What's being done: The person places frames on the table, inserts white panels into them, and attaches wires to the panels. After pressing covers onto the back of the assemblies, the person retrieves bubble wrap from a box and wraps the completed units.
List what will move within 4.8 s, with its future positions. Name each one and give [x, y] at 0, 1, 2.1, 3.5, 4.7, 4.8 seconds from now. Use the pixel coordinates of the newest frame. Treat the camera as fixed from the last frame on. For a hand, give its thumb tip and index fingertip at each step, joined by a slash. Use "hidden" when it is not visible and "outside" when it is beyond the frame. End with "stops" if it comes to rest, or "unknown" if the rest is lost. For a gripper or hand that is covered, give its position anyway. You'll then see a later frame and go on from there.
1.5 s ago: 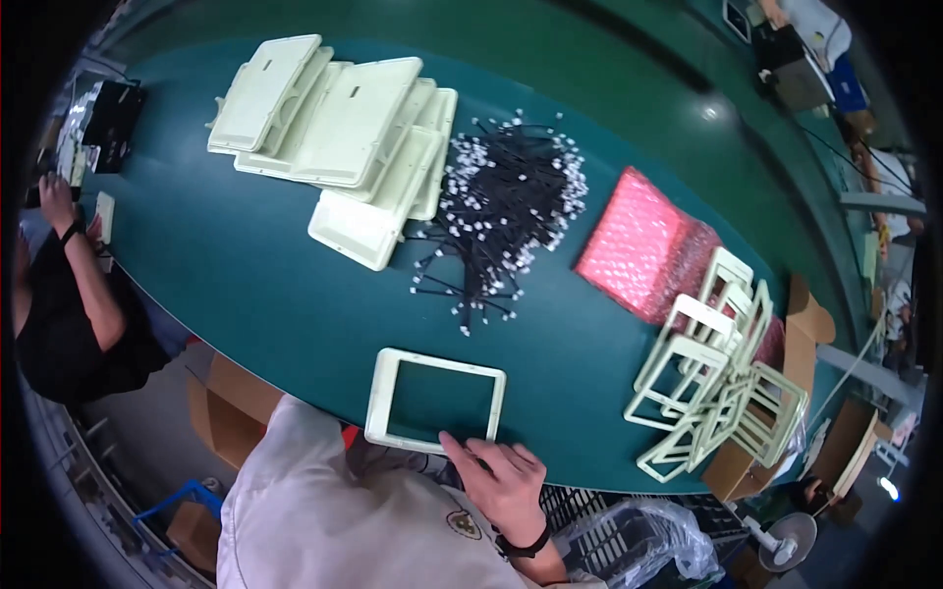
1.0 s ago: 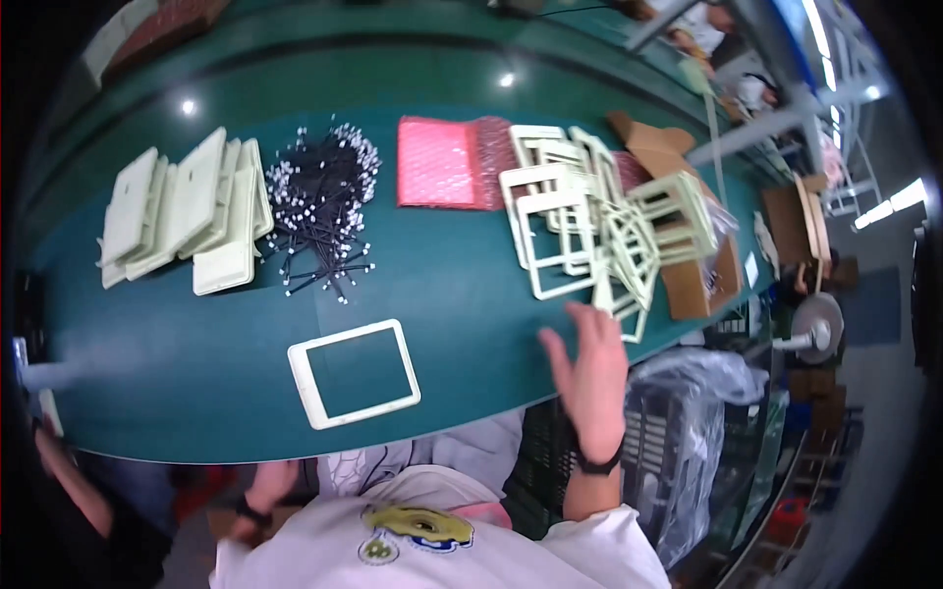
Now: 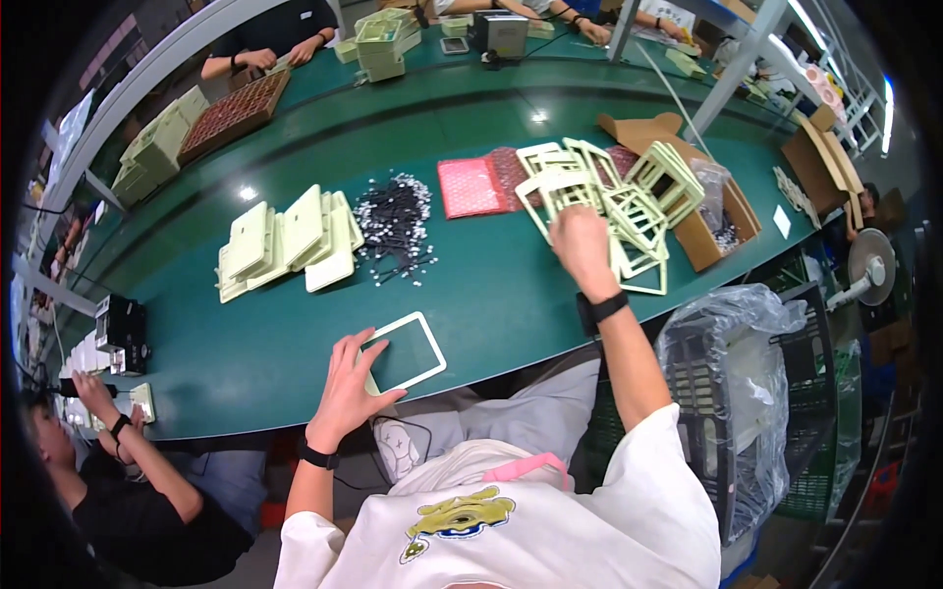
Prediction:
pale green plastic frame: [560, 208] [476, 323] stops
red bubble wrap bag: [480, 184] [478, 184] [434, 177] [499, 161] stops
white panel: hidden hidden [485, 182] [384, 354] [401, 353] [403, 352]
white panel: hidden hidden [505, 166] [497, 255] [476, 320] [477, 320]
left hand: [398, 396]/[383, 344] [470, 200]/[456, 189] [414, 161]/[426, 156] [395, 377]/[377, 330] [418, 395]/[418, 336] [421, 394]/[421, 336]
right hand: [561, 221]/[569, 224] [499, 199]/[511, 200] [504, 175]/[504, 175] [507, 255]/[512, 226] [511, 349]/[476, 313] [512, 347]/[474, 314]

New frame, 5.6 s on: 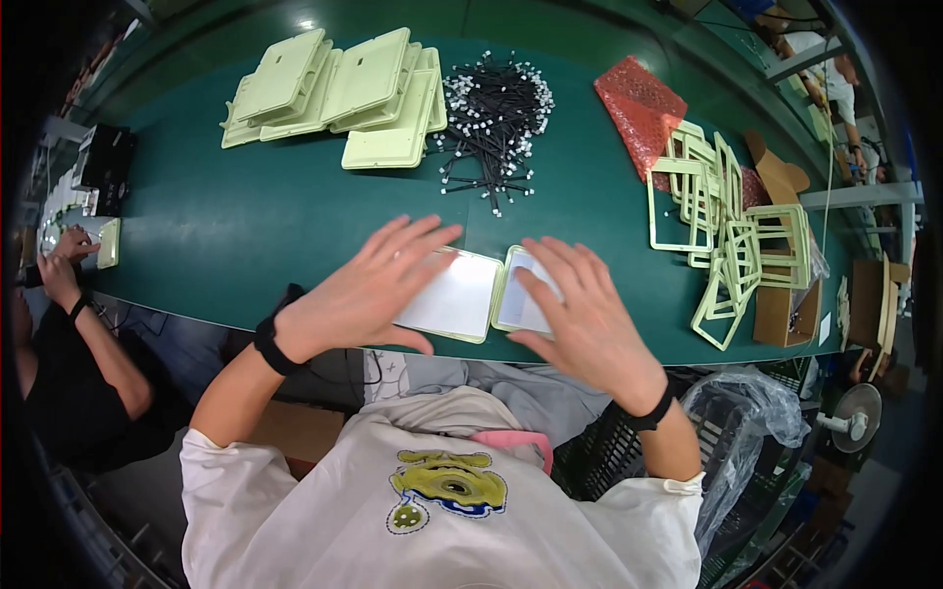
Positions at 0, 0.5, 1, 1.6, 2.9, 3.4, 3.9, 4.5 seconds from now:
black wire with white connectors: hidden hidden hidden hidden hidden hidden [434, 169] [409, 153]
black wire with white connectors: hidden hidden hidden hidden [481, 183] [529, 195] [588, 219] [598, 258]
left hand: [424, 335]/[456, 262] [380, 330]/[408, 269] [381, 324]/[412, 269] [383, 330]/[399, 276] [441, 189]/[444, 180] [448, 181]/[449, 172] [438, 173]/[432, 169] [425, 191]/[430, 198]
right hand: [520, 339]/[518, 277] [480, 341]/[475, 293] [488, 330]/[478, 277] [491, 337]/[481, 282] [493, 183]/[513, 190] [534, 189]/[528, 189] [566, 238]/[552, 233] [560, 271]/[554, 268]

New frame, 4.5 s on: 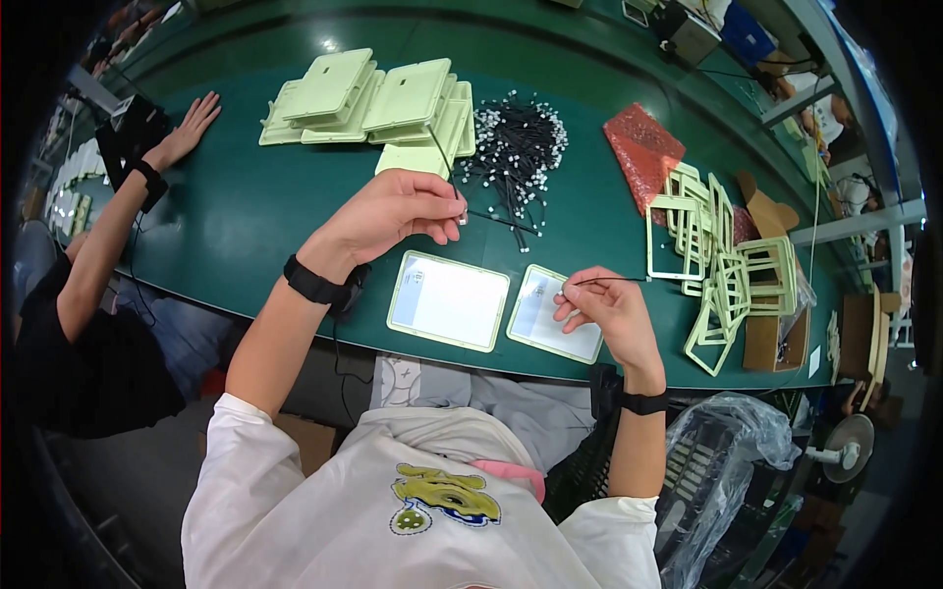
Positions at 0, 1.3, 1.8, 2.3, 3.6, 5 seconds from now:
black wire with white connectors: [446, 169] [401, 250] [384, 258] [409, 246] hidden [422, 278]
black wire with white connectors: [604, 278] [566, 304] [560, 311] [562, 304] [536, 317] [539, 318]
left hand: [457, 205]/[461, 212] [411, 275]/[413, 276] [407, 284]/[411, 278] [414, 269]/[412, 264] [405, 288]/[417, 282] [401, 281]/[407, 281]

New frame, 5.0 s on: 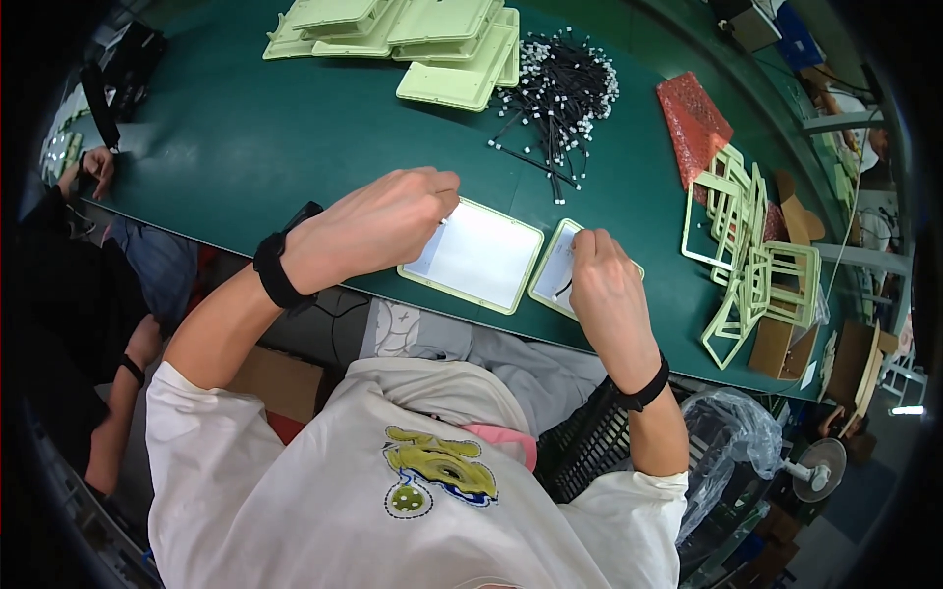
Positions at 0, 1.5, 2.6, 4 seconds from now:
black wire with white connectors: [441, 219] [472, 212] hidden [461, 223]
black wire with white connectors: [567, 281] [591, 268] stops
pale green back cover: [441, 18] outside [495, 236] [475, 253]
left hand: [415, 220]/[422, 221] [459, 225]/[453, 218] [444, 216]/[463, 202] [424, 285]/[463, 212]
right hand: [586, 264]/[584, 256] [463, 18]/[471, 6] [560, 253]/[562, 215] [502, 314]/[511, 246]

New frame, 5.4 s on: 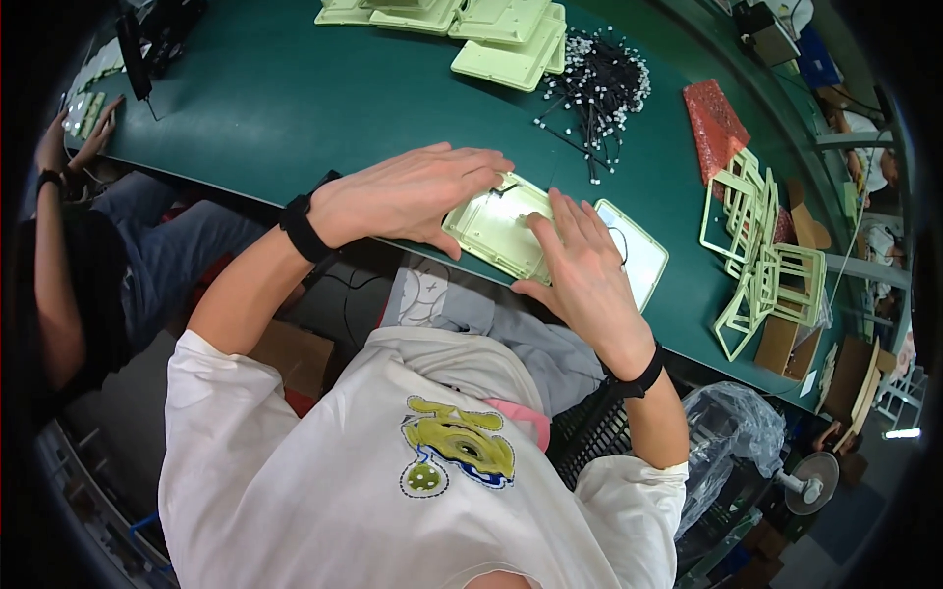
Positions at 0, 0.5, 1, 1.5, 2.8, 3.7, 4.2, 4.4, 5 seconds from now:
pale green plastic frame: [505, 230] [505, 230] [505, 230] [505, 230] [505, 230] [505, 230] [507, 214] [465, 199] [297, 124]
black wire with white connectors: [508, 187] [508, 187] [508, 187] [508, 187] [508, 187] [508, 187] [513, 202] [459, 190] hidden
pale green back cover: [505, 225] [509, 226] [507, 227] [507, 229] [527, 214] [527, 215] [507, 215] [462, 199] [298, 124]
left hand: [450, 239]/[497, 182] [449, 227]/[501, 178] [442, 238]/[499, 181] [443, 237]/[503, 183] [460, 221]/[509, 163] [460, 220]/[513, 167] [456, 237]/[509, 173] [422, 228]/[473, 162] [267, 175]/[293, 89]
right hand: [524, 284]/[536, 223] [523, 281]/[535, 218] [522, 284]/[533, 220] [525, 289]/[532, 223] [550, 270]/[553, 204] [555, 276]/[556, 208] [537, 276]/[538, 207] [484, 259]/[487, 189] [568, 91]/[573, 66]

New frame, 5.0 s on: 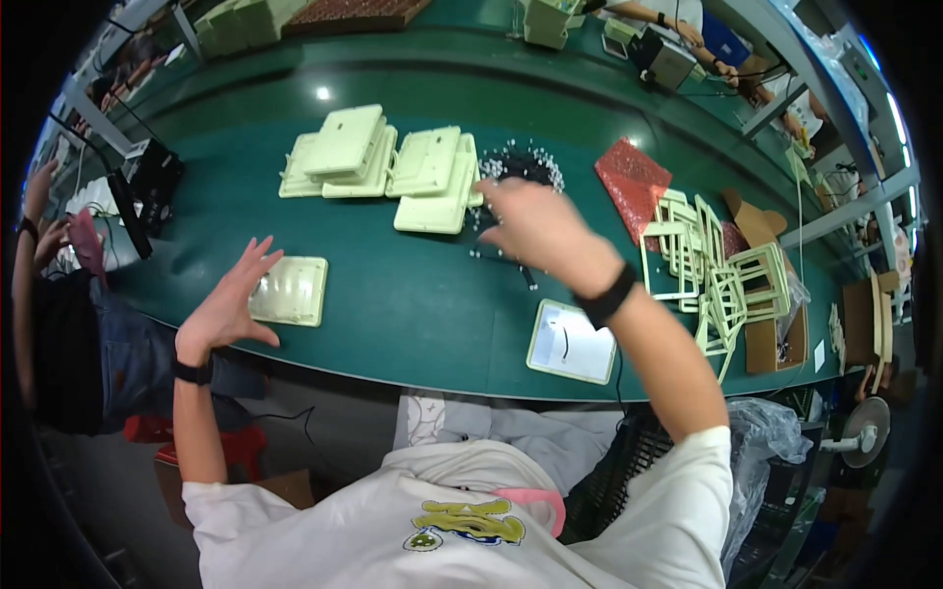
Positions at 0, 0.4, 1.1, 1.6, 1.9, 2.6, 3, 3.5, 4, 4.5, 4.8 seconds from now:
pale green back cover: [424, 161] [454, 182] [606, 255] [599, 342] [616, 380] [583, 354] [585, 356] [569, 345] stops
left hand: [272, 335]/[278, 262] [332, 308]/[325, 261] [566, 287]/[559, 262] [599, 322]/[599, 312] [563, 341]/[583, 327] [566, 344]/[579, 338] [554, 341]/[577, 336] [527, 380]/[550, 321] stops
right hand: [485, 220]/[484, 195] [485, 178]/[488, 167] [618, 340]/[661, 268] [613, 380]/[614, 317] [618, 415]/[637, 356] [586, 398]/[605, 340] [587, 397]/[602, 339] [579, 386]/[576, 331] [591, 390]/[575, 332] stops

